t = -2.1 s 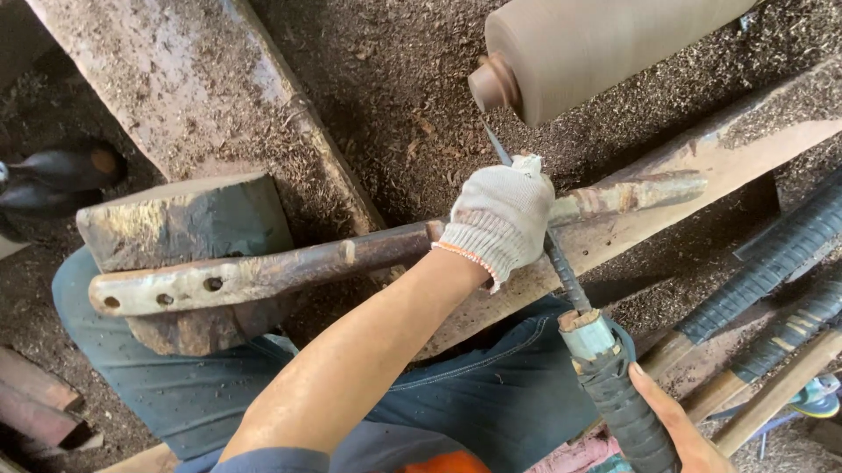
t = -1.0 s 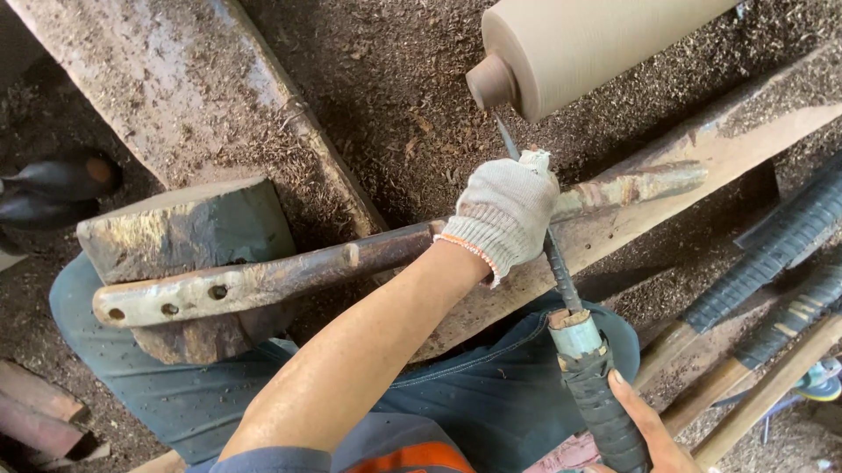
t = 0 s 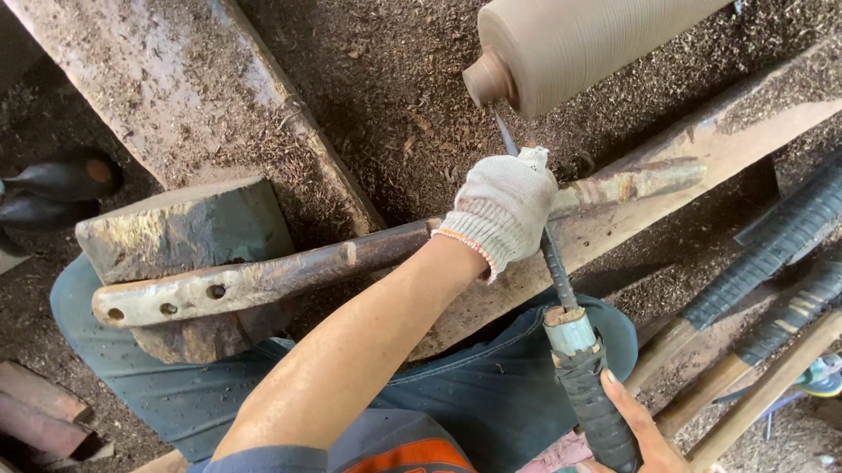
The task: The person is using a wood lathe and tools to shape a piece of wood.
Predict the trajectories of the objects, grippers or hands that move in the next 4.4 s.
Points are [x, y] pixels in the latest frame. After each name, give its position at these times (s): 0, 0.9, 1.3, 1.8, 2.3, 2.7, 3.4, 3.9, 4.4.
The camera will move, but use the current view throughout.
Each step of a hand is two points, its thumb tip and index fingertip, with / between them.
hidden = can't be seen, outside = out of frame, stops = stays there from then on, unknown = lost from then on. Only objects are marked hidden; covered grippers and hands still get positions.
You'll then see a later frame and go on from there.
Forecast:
turning chisel with thick black-wrapped handle: [578, 357] [587, 359] [571, 357] [570, 357] [592, 352] [604, 345] [584, 354] [568, 358] [576, 357]
left hand: [529, 217]/[528, 180] [528, 214]/[529, 184] [530, 218]/[532, 186] [530, 219]/[533, 186] [531, 214]/[530, 190] [530, 216]/[525, 194] [532, 221]/[529, 190] [528, 222]/[531, 197] [528, 222]/[529, 198]
right hand: [584, 454]/[609, 376] [592, 461]/[613, 373] [572, 458]/[593, 373] [570, 454]/[595, 372] [605, 453]/[619, 369] [628, 440]/[633, 368] [591, 457]/[612, 376] [568, 458]/[595, 377] [577, 456]/[601, 376]

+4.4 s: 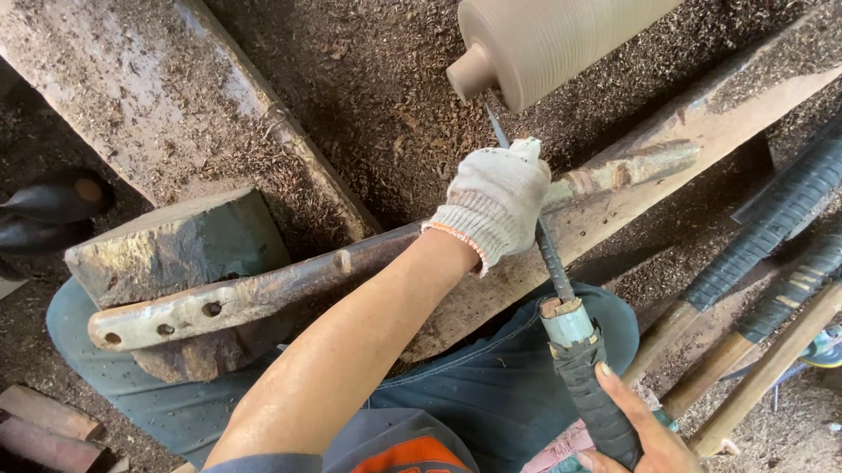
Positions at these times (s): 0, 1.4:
turning chisel with thick black-wrapped handle: [576, 349] [599, 339]
right hand: [583, 446]/[603, 365] [644, 397]/[628, 367]

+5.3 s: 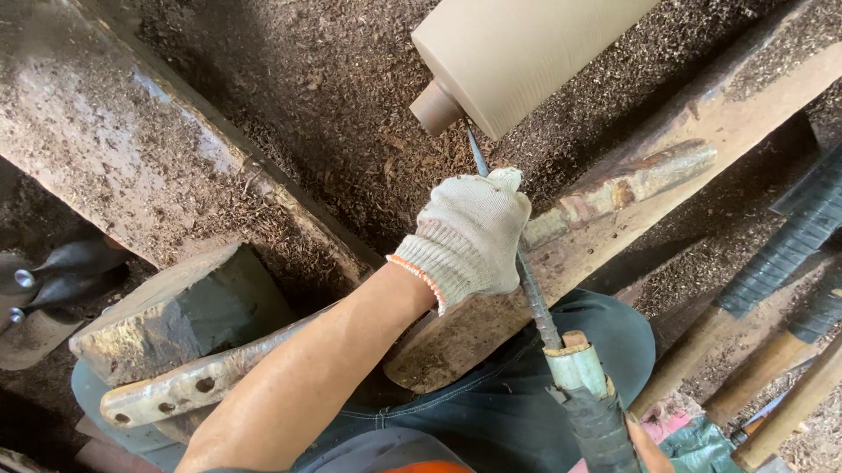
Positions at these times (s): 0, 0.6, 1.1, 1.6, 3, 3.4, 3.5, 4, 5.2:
turning chisel with thick black-wrapped handle: [584, 392] [583, 386] [598, 379] [592, 392] outside outside stops
white measuring tape strip: hidden hidden hidden outside outside outside outside outside [407, 139]
notched tool rest bar with three holes: [537, 231] [537, 231] [537, 231] [537, 231] [537, 231] [537, 231] [381, 249] [388, 311] [419, 287]
left hand: [496, 261]/[495, 236] [492, 259]/[490, 229] [485, 247]/[480, 223] [401, 93]/[364, 41] unknown

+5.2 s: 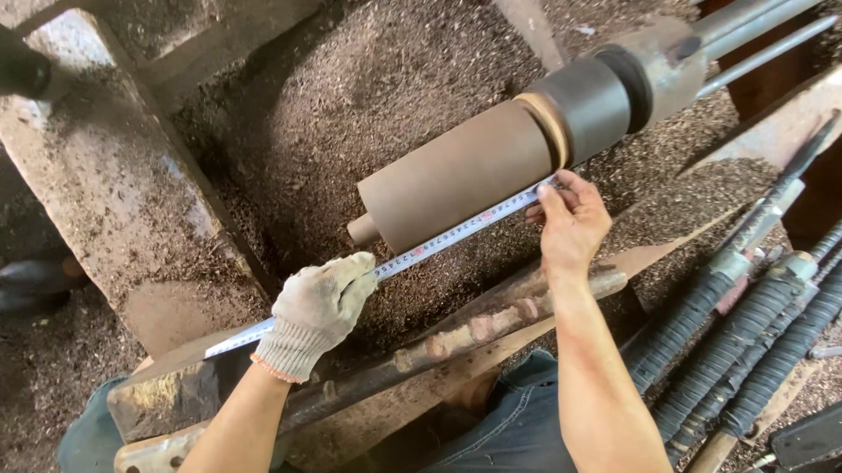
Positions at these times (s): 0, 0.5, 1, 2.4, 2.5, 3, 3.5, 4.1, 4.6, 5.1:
white measuring tape strip: [408, 259] [395, 265] [401, 262] [389, 259] [388, 260] [387, 258] [387, 260] [409, 188] [337, 237] [323, 226]
left hand: [374, 279]/[371, 262] [368, 283]/[369, 265] [369, 279]/[373, 265] [367, 281]/[359, 250] [369, 282]/[358, 250] [366, 283]/[353, 251] [364, 283]/[353, 251] [202, 284]/[101, 304] [376, 227]/[382, 236] [366, 219]/[382, 229]
right hand: [546, 185]/[555, 170] [543, 180]/[544, 169] [549, 179]/[550, 167] [547, 168]/[550, 160] [547, 168]/[549, 161] [552, 168]/[552, 162] [564, 169]/[565, 157] [513, 221]/[506, 235] [414, 208]/[412, 199] [420, 184]/[423, 173]

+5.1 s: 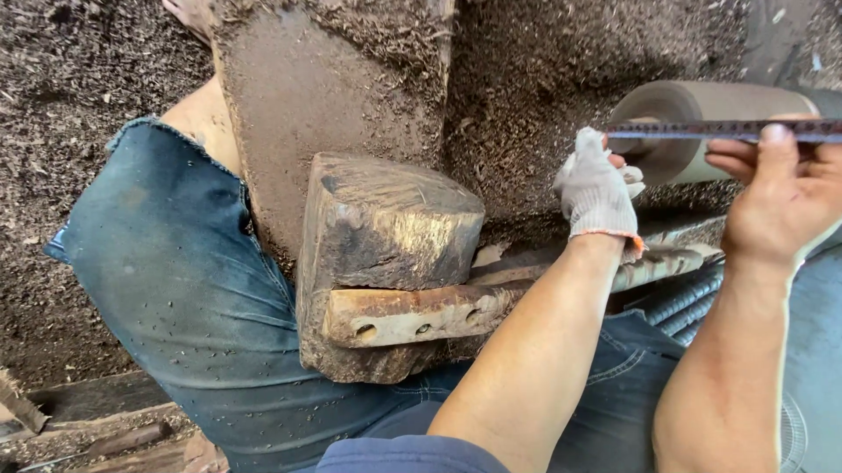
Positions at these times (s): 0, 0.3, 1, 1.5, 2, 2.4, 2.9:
white measuring tape strip: [737, 130] [722, 117] [770, 340] [786, 411] [737, 417] stops
notched tool rest bar with three holes: [520, 297] [520, 297] [520, 297] [520, 297] [520, 297] [522, 294] [506, 204]
turning chisel with worn black tape and wooden handle: [641, 367] [641, 367] [641, 367] [641, 367] [641, 367] [554, 358] [571, 328]
left hand: [593, 131]/[606, 152] [595, 120]/[608, 141] [587, 123]/[609, 141] [596, 134]/[576, 140] [768, 248]/[679, 174] [554, 345]/[579, 284] [460, 282]/[528, 241]

